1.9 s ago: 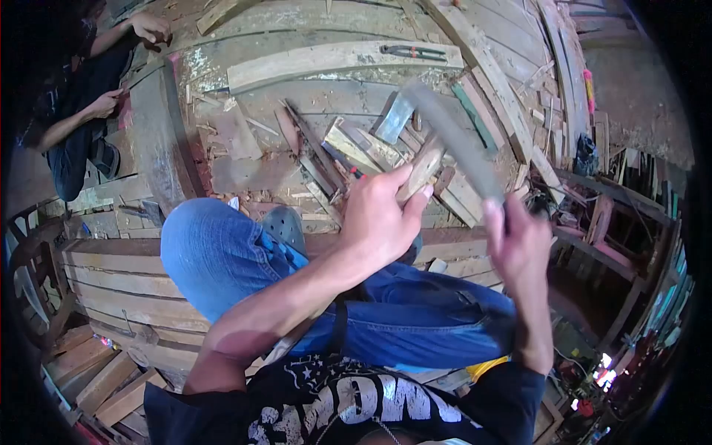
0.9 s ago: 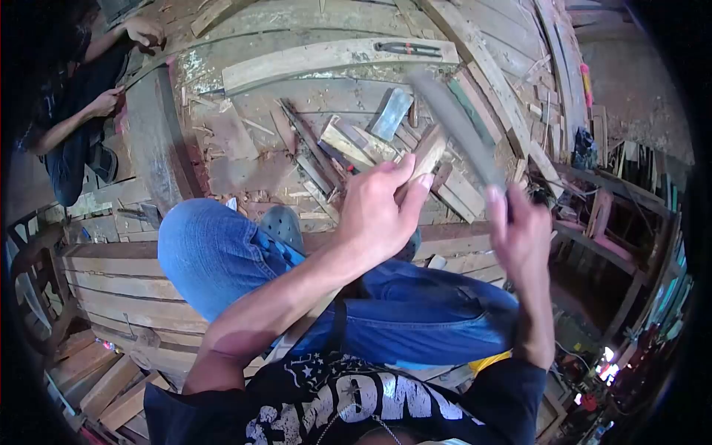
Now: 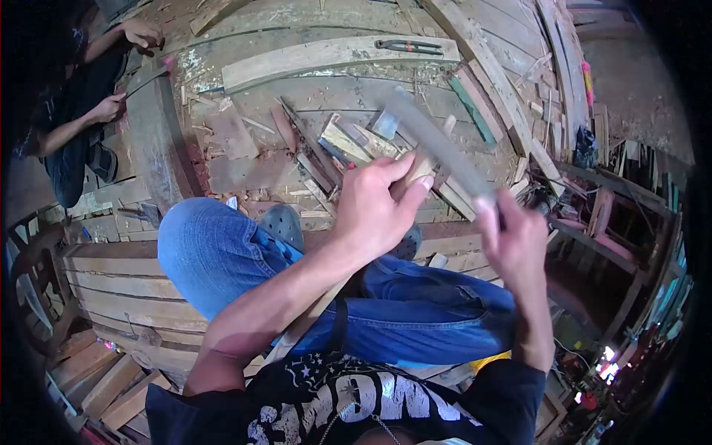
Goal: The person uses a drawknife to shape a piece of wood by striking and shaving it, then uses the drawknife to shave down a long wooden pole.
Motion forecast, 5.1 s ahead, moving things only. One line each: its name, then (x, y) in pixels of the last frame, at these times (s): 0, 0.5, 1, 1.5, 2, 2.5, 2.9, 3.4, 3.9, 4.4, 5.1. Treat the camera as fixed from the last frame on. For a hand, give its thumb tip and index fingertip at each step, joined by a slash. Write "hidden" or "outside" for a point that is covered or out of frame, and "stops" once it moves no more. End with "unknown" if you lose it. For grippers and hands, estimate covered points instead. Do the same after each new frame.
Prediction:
long tapered pale wooden stick: (363, 254) (363, 251) (363, 253) (361, 257) (386, 262) (437, 285) (457, 305) (439, 366) (438, 381) (435, 295) (376, 287)
long dark gray sanding stick: (445, 151) (473, 127) (435, 161) (465, 128) (502, 119) (627, 150) (661, 202) (683, 234) (673, 245) (652, 141) (495, 107)
left hand: (425, 185)/(414, 162) (423, 189)/(416, 165) (424, 188)/(412, 170) (420, 190)/(408, 174) (441, 216)/(430, 194) (458, 293)/(465, 255) (483, 315)/(478, 289) (409, 400)/(447, 377) (405, 416)/(441, 393) (482, 226)/(489, 252) (445, 196)/(432, 230)
right hand: (477, 204)/(496, 216) (488, 193)/(504, 209) (468, 214)/(490, 223) (484, 197)/(503, 213) (518, 178)/(522, 191) (543, 222)/(534, 192) (543, 261)/(554, 226) (523, 377)/(544, 335) (516, 380)/(547, 353) (558, 187)/(557, 162) (546, 206)/(537, 211)

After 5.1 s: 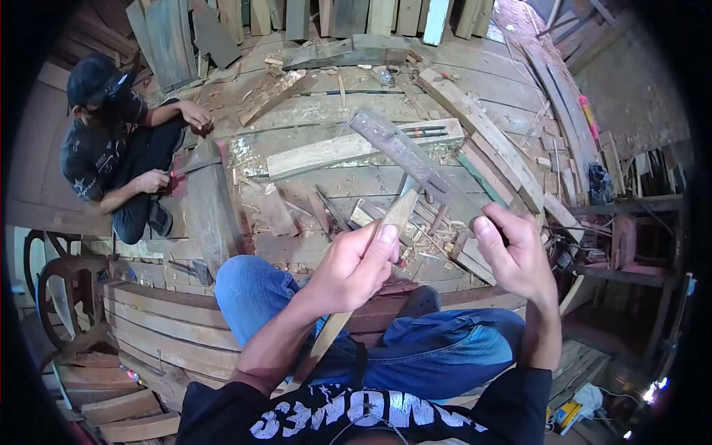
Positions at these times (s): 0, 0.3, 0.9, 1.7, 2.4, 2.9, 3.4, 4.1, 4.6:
long tapered pale wooden stick: (354, 289) (356, 293) (368, 306) (364, 300) (368, 291) (372, 290) (364, 281) (342, 293) (344, 293)
long dark gray sanding stick: (423, 170) (427, 175) (442, 194) (446, 194) (440, 184) (441, 185) (478, 166) (417, 180) (420, 188)
left hand: (388, 228)/(394, 256) (395, 231)/(395, 261) (414, 246)/(406, 275) (410, 242)/(402, 263) (412, 234)/(406, 258) (419, 238)/(411, 257) (397, 222)/(407, 244) (382, 217)/(397, 242) (383, 215)/(399, 249)
right hand: (474, 226)/(479, 234) (479, 224)/(488, 234) (495, 232)/(511, 243) (502, 233)/(514, 244) (492, 223)/(505, 235) (491, 225)/(502, 231) (503, 240)/(511, 226) (455, 238)/(463, 190) (461, 248)/(468, 200)

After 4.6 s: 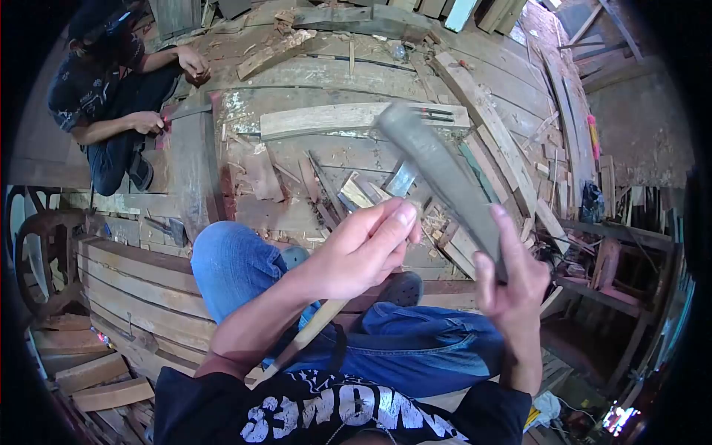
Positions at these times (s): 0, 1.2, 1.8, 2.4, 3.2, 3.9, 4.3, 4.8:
long tapered pale wooden stick: (347, 287) (357, 275) (360, 268) (367, 266) (371, 268) stops
long dark gray sanding stick: (447, 178) (427, 172) (422, 171) (427, 172) (447, 164) (456, 152) (447, 160) (442, 168)
left hand: (406, 203)/(415, 242) (398, 180)/(421, 228) (399, 174)/(417, 221) (404, 176)/(418, 218) (407, 177)/(414, 228) (410, 187)/(413, 238) (408, 187)/(411, 237) (412, 190)/(410, 245)
right hand: (478, 251)/(499, 203) (468, 245)/(481, 200) (472, 244)/(470, 199) (465, 249)/(464, 211) (479, 242)/(479, 201) (481, 251)/(471, 212) (471, 250)/(473, 211) (489, 255)/(491, 211)

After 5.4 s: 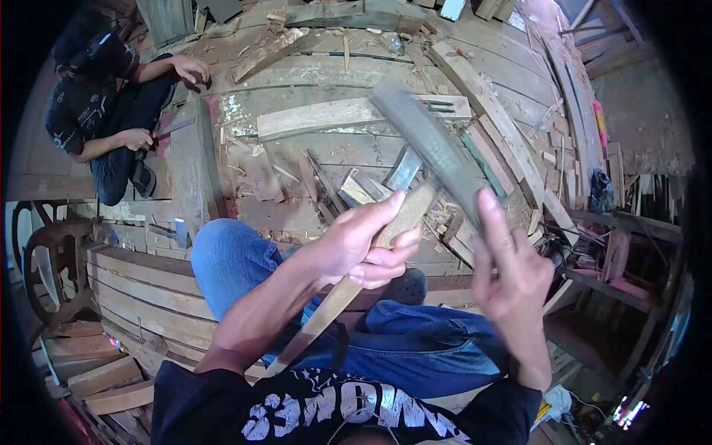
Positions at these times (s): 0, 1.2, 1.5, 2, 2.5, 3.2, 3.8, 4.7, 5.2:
long tapered pale wooden stick: (357, 276) (355, 276) (341, 283) (338, 287) (332, 296) (331, 296) (335, 289) (332, 288) (341, 275)
long dark gray sanding stick: (438, 154) (446, 156) (427, 177) (409, 174) (381, 203) (375, 203) (408, 175) (381, 205) (427, 160)
left hand: (397, 190)/(397, 247) (412, 268)/(393, 256) (404, 270)/(384, 256) (401, 268)/(380, 248) (401, 269)/(382, 250) (397, 275)/(377, 248) (395, 275)/(368, 244) (385, 269)/(369, 239) (388, 264)/(371, 235)
right hand: (469, 258)/(457, 218) (469, 244)/(472, 201) (466, 257)/(467, 222) (455, 263)/(440, 233) (453, 264)/(436, 237) (448, 269)/(429, 244) (465, 248)/(454, 218) (457, 270)/(436, 242) (478, 247)/(476, 205)

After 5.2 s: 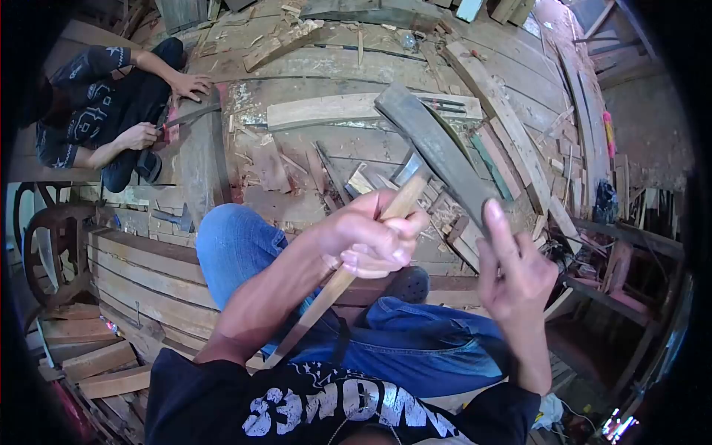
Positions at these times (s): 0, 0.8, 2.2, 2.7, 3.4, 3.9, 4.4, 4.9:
long tapered pale wooden stick: (350, 267) (360, 263) (324, 281) (314, 291) (330, 285) (328, 281) (333, 283) (324, 268)
long dark gray sanding stick: (443, 156) (462, 149) (479, 128) (451, 147) (452, 141) (425, 156) (502, 150) hidden
left hand: (399, 258)/(383, 228) (409, 264)/(382, 232) (379, 198)/(390, 252) (370, 195)/(391, 261) (379, 193)/(401, 249) (374, 180)/(396, 237) (398, 194)/(408, 246) (352, 212)/(371, 267)
right hand: (488, 246)/(490, 203) (485, 245)/(486, 205) (482, 237)/(525, 172) (480, 261)/(476, 210) (470, 255)/(462, 211) (462, 250)/(458, 208) (499, 221)/(522, 175) (383, 208)/(396, 203)

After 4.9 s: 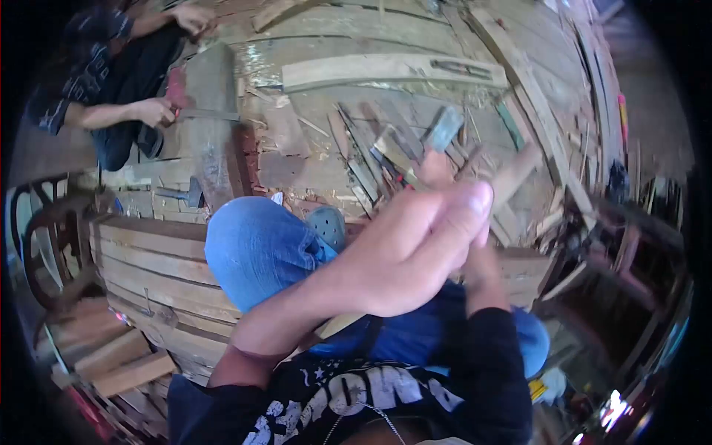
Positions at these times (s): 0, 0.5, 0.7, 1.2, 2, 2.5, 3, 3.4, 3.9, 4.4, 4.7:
long tapered pale wooden stick: (428, 247) (363, 278) (350, 287) (236, 308) (424, 260) (456, 230) (448, 229) (457, 231) (467, 224) (443, 249) (440, 248)
long dark gray sanding stick: hidden hidden hidden hidden (503, 74) (540, 148) (554, 137) (554, 135) (585, 163) (531, 184) (533, 171)
brownish sanding stick: (409, 147) (367, 138) (264, 134) (182, 154) (180, 82) stops
left hand: (478, 179)/(475, 243) (435, 196)/(433, 235) (406, 212)/(406, 242) (250, 240)/(276, 267) (526, 172)/(512, 219) (528, 161)/(516, 188) (514, 189)/(507, 187) (516, 203)/(510, 204) (528, 175)/(524, 194) (514, 179)/(511, 174) (514, 169)/(502, 180)
right hand: (418, 173)/(430, 168) (394, 160)/(403, 160) (314, 146)/(324, 142) (224, 168)/(231, 161) (515, 118)/(513, 116) (548, 237)/(568, 188) (547, 230)/(565, 181) (548, 227)/(565, 177) (573, 240)/(585, 205) (511, 257)/(522, 246) (506, 236)/(515, 232)

